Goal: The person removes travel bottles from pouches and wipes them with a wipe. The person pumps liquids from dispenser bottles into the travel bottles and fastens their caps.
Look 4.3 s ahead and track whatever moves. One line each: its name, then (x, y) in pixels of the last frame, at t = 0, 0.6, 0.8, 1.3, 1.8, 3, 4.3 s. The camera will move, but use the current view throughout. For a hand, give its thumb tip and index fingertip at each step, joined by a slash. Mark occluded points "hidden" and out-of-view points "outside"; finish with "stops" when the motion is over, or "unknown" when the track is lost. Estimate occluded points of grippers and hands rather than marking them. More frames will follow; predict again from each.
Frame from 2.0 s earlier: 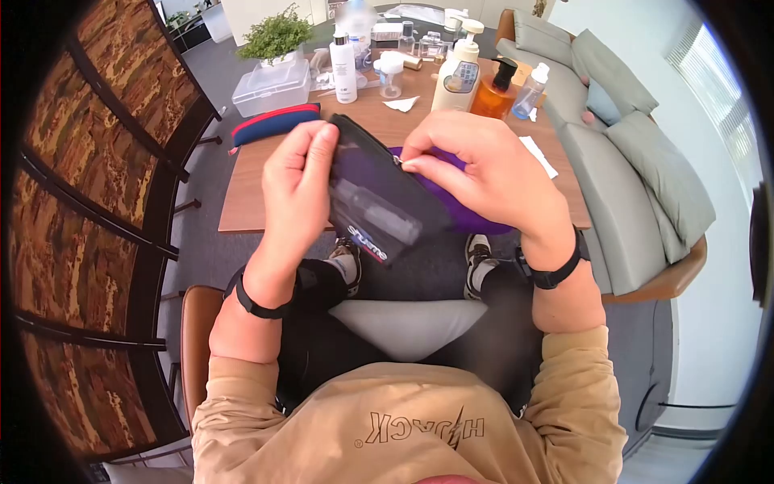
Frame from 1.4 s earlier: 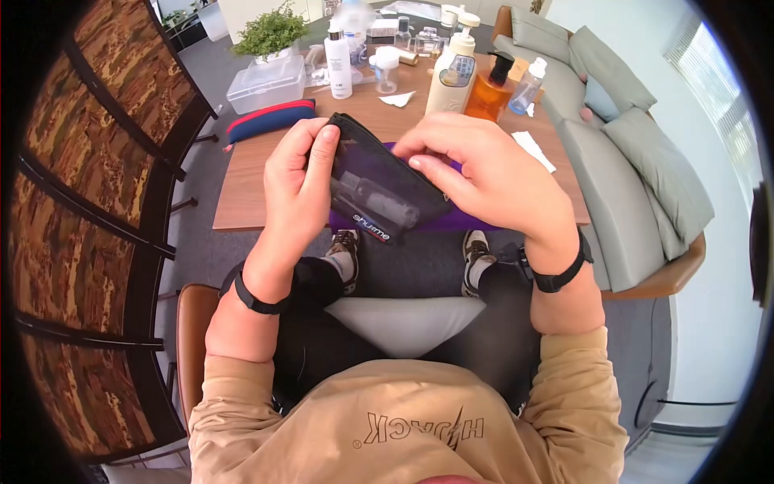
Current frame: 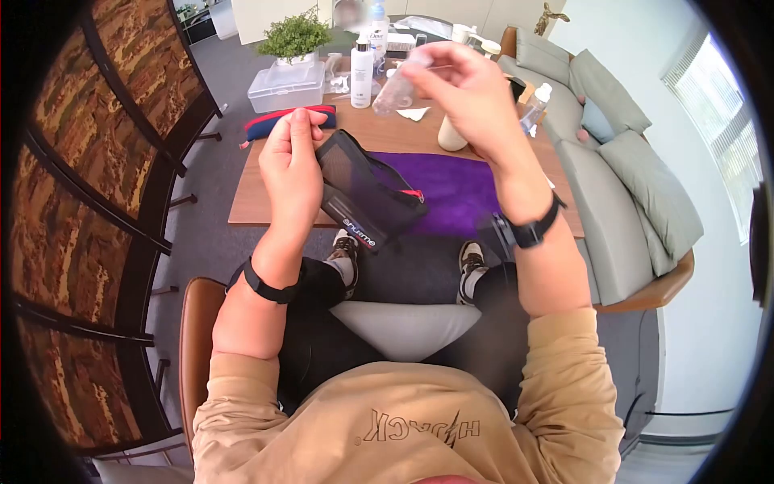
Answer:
black mesh zipper pouch: (366, 194) (290, 178) (286, 183) (193, 210) (228, 216) (246, 163) (245, 127)
small clear flip-cap bottle: (398, 86) (363, 117) (363, 117) (339, 115) stops
clear spray bottle with purple sticker: hidden hidden hidden hidden hidden (328, 128) (388, 106)
left hand: (300, 110)/(323, 118) (274, 112)/(299, 119) (273, 113)/(298, 120) (271, 113)/(298, 117) (240, 132)/(277, 129) (297, 120)/(314, 120) (229, 134)/(236, 121)
right hand: (408, 66)/(413, 56) (358, 107)/(364, 92) (358, 109)/(365, 92) (352, 159)/(343, 152) (336, 180)/(329, 175) (327, 153)/(325, 130) (388, 105)/(397, 86)

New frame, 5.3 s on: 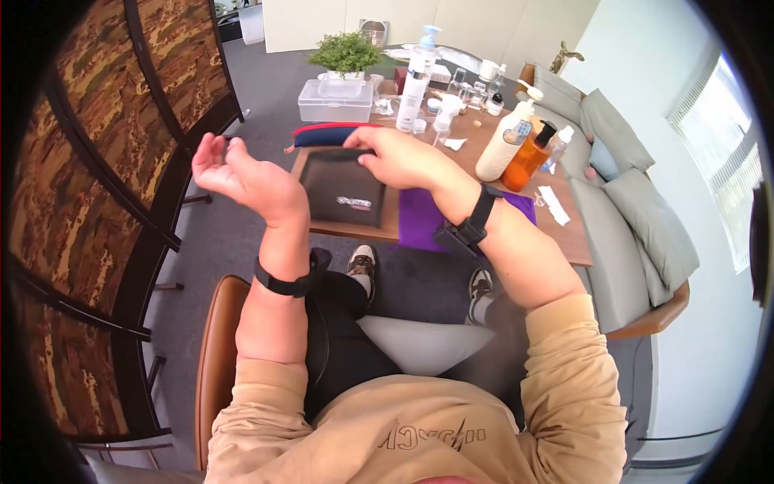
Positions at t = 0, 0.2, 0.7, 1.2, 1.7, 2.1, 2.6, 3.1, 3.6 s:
black mesh zipper pouch: (343, 186) (325, 193) stops
navy pouch with red zipper: (333, 134) (333, 134) (323, 135) (306, 119) (372, 171) (379, 177) (346, 168) (346, 164) (363, 147)
left hand: (232, 144)/(210, 138) (254, 135)/(234, 131) (254, 134)/(239, 135) (271, 113)/(293, 105) (362, 119)/(367, 100) (373, 127)/(384, 117) (303, 127)/(334, 131) (293, 126)/(330, 120) (327, 121)/(343, 96)
right hand: (357, 153)/(348, 139) (354, 165)/(350, 144) (345, 141)/(345, 124) (330, 137)/(336, 110) (376, 99)/(374, 99) (388, 107)/(381, 102) (377, 183)/(374, 178) (371, 169)/(368, 165) (370, 159)/(373, 140)

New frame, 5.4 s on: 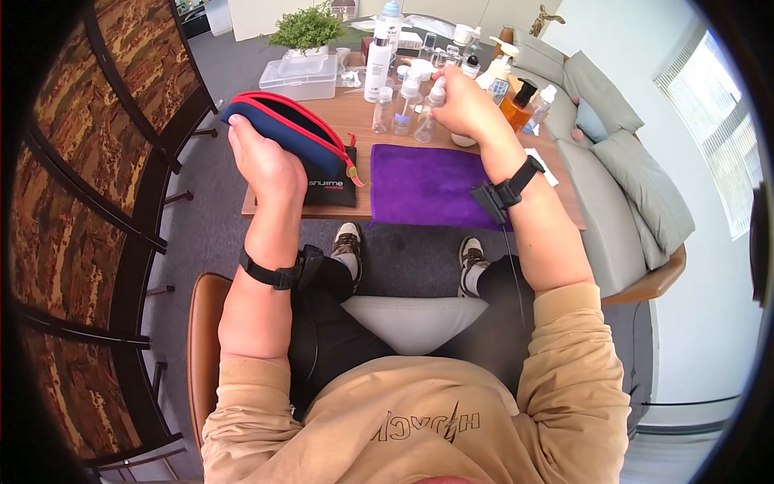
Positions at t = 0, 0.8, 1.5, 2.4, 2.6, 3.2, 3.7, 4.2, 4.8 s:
navy pouch with red zipper: hidden (282, 126) (297, 116) (333, 109) stops
right hand: (433, 111)/(438, 80) (307, 150)/(316, 100) (318, 120)/(318, 104) (336, 169)/(330, 153) (441, 113)/(439, 109) (548, 91)/(563, 84) (512, 107)/(537, 83) (507, 113)/(532, 85) (507, 115)/(531, 87)

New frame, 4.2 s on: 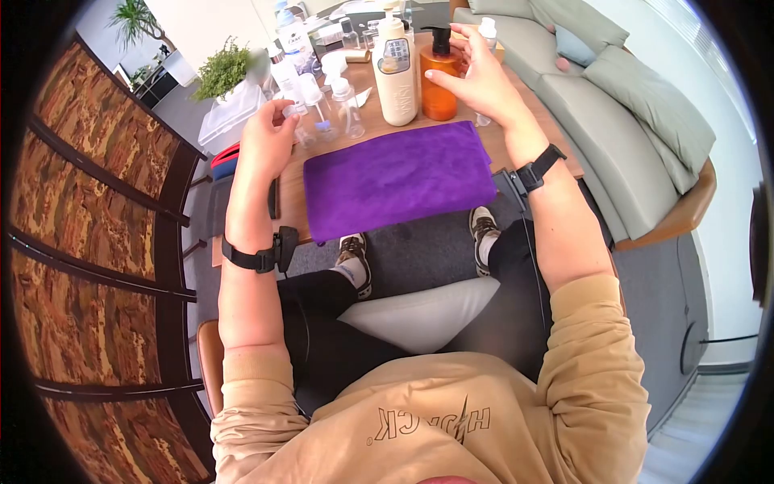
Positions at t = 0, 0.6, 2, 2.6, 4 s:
left hand: (297, 116)/(290, 104) (289, 122)/(286, 111) (286, 125)/(275, 106) (224, 110)/(226, 92) (285, 117)/(270, 94)
right hand: (429, 72)/(449, 27) (428, 74)/(448, 30) (429, 74)/(446, 33) (430, 73)/(446, 34) (519, 115)/(522, 109)

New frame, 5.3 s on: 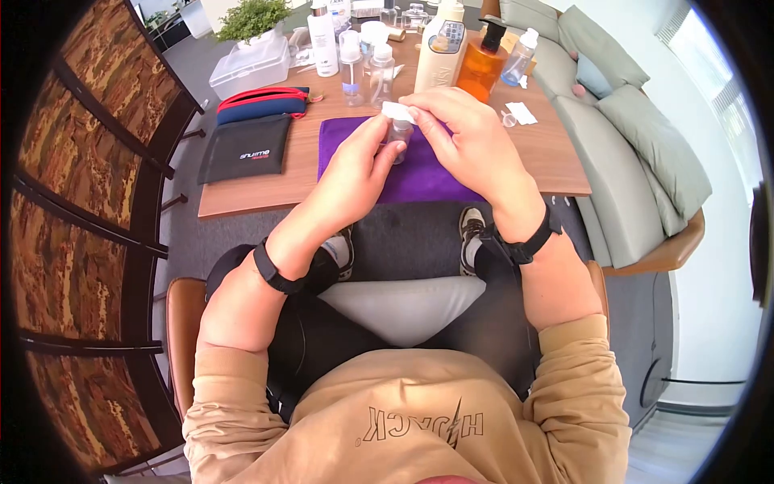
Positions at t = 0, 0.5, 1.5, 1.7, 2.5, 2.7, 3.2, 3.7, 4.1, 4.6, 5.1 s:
small white wipe: (398, 113) (408, 111) (390, 116) (394, 117) (406, 129) (411, 146) (412, 150) (411, 135) (409, 148) (406, 148) (405, 139)
left hand: (399, 148)/(402, 127) (407, 140)/(413, 121) (389, 145)/(390, 116) (392, 147)/(393, 117) (388, 144)/(394, 120) (389, 144)/(396, 117) (390, 153)/(391, 106) (390, 141)/(377, 106) (391, 143)/(386, 112) (383, 147)/(385, 110) (382, 139)/(384, 110)
right hand: (416, 118)/(410, 107) (419, 121)/(409, 99) (400, 134)/(405, 104) (405, 134)/(409, 101) (398, 155)/(404, 137) (399, 163)/(403, 140) (401, 164)/(398, 145) (409, 145)/(406, 110) (401, 163)/(397, 125) (400, 163)/(391, 127) (404, 158)/(400, 114)

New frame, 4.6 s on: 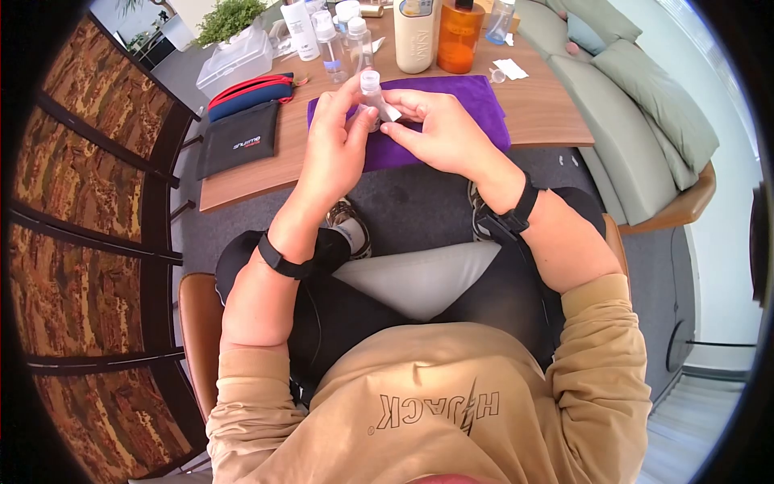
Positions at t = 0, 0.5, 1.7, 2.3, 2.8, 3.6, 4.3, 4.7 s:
small clear flip-cap bottle: (373, 98) (373, 98) (351, 95) (350, 90) (355, 97) (363, 101) (359, 89) (367, 92)
small white wipe: (391, 111) (388, 101) (371, 108) (369, 94) (363, 95) (374, 100) (390, 87) (406, 76)
left hand: (369, 114)/(366, 78) (367, 106)/(365, 78) (355, 91)/(350, 73) (348, 88)/(347, 75) (348, 91)/(352, 89) (342, 88)/(355, 81) (337, 90)/(333, 68) (364, 103)/(350, 78)
right hand: (387, 126)/(373, 93) (390, 120)/(380, 78) (380, 128)/(365, 89) (391, 119)/(366, 85) (398, 117)/(361, 88) (402, 122)/(362, 91) (398, 98)/(388, 75) (400, 89)/(394, 68)

